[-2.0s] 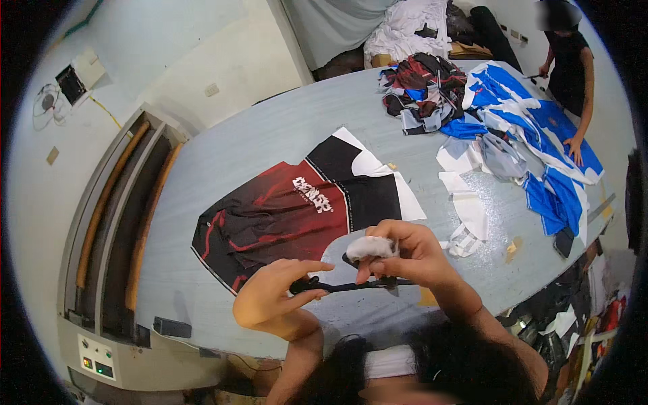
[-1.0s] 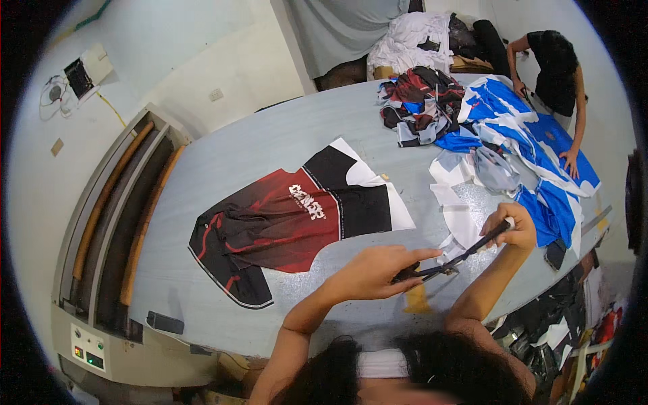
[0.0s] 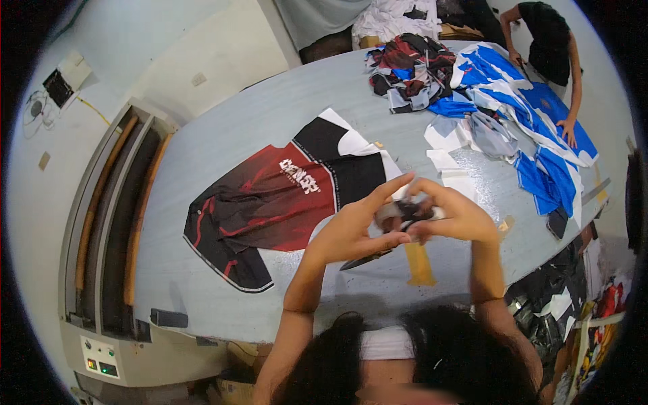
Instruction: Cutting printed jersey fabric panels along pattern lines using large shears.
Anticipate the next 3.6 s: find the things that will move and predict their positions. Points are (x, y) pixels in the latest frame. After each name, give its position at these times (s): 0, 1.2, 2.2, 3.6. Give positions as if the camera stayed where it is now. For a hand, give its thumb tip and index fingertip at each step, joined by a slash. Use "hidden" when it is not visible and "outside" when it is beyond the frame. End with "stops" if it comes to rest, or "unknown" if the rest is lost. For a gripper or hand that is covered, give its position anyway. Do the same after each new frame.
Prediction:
large black shears with white-wrapped handle: (390, 235) (412, 296) (430, 268) (412, 255)
left hand: (408, 239)/(406, 179) (346, 164)/(340, 158) (380, 208)/(379, 183) (380, 213)/(372, 181)
right hand: (413, 233)/(406, 203) (448, 311)/(447, 305) (444, 294)/(445, 302) (407, 279)/(423, 289)

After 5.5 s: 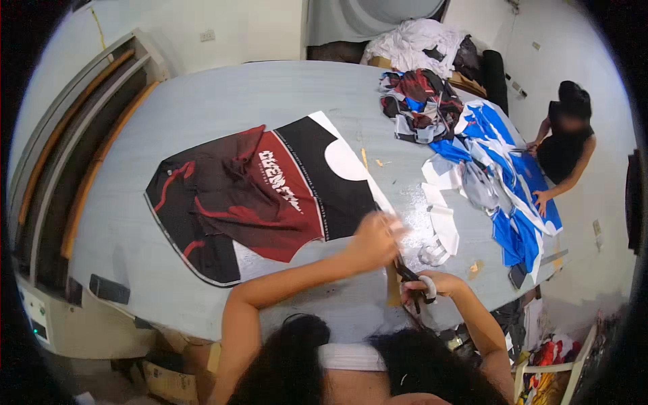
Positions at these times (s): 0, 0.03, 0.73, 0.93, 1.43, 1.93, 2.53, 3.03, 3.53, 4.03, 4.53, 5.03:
large black shears with white-wrapped handle: (403, 269) (407, 273) (397, 263) (393, 258) (394, 256) (392, 251) (390, 243) (388, 235) (387, 226) (385, 220) (383, 215) (388, 209)
left hand: (395, 257)/(403, 234) (405, 270)/(416, 249) (369, 203)/(370, 192) (366, 217)/(360, 191) (367, 220)/(359, 190) unknown
right hand: (407, 284)/(404, 296) (407, 285)/(403, 296) (399, 280)/(396, 297) (390, 276)/(391, 292) (388, 273)/(393, 288) (385, 272)/(393, 287) (382, 261)/(394, 279) (379, 251)/(394, 269) (379, 243)/(395, 266) (379, 235)/(390, 257) (377, 225)/(385, 245) (383, 218)/(388, 232)

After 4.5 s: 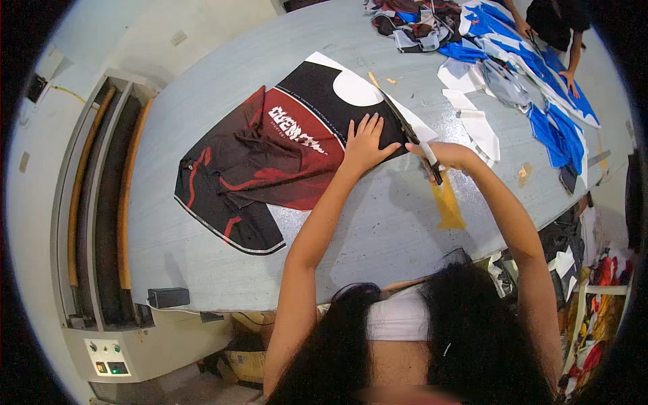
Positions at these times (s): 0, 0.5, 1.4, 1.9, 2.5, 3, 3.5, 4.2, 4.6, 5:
large black shears with white-wrapped handle: (410, 134) (413, 127) (509, 163) (501, 123) (461, 124) (462, 128) (451, 133) (454, 196) (447, 187) (440, 182)
red and black printed jersey panel: (273, 148) (273, 148) (273, 148) (273, 148) (296, 168) (294, 181) (280, 177) (280, 156) stops
white fabric scraps: (477, 129) (477, 129) (526, 166) hidden hidden hidden hidden hidden hidden hidden
left hand: (397, 146)/(380, 118) (398, 144)/(381, 116) (489, 191)/(491, 175) (438, 116)/(433, 98) (360, 158)/(357, 143) (255, 175)/(226, 183) (211, 170)/(198, 163) (348, 103)/(339, 87) (382, 188)/(367, 151) (380, 190)/(363, 148)
right hand: (407, 146)/(422, 166) (411, 137)/(421, 151) (492, 195)/(482, 209) (500, 158)/(502, 169) (465, 151)/(471, 163) (467, 159)/(472, 167) (459, 165)/(463, 170) (484, 226)/(482, 229) (476, 205)/(485, 210) (467, 204)/(479, 201)

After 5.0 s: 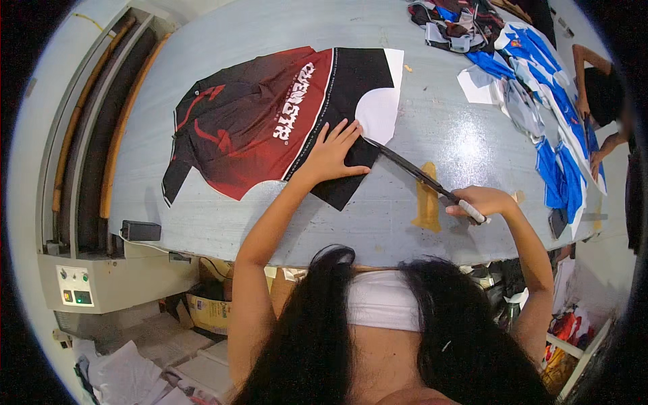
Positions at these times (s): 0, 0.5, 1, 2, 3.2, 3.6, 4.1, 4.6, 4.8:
large black shears with white-wrapped handle: (427, 181) (424, 178) (424, 175) (424, 177) (408, 176) (401, 181) (399, 186) (392, 183) (384, 172)
right hand: (447, 212)/(461, 212) (445, 212)/(459, 209) (447, 210)/(462, 206) (449, 212)/(464, 207) (420, 202)/(441, 212) (411, 208)/(432, 221) (402, 215)/(420, 230) (397, 209)/(415, 227) (389, 199)/(404, 217)

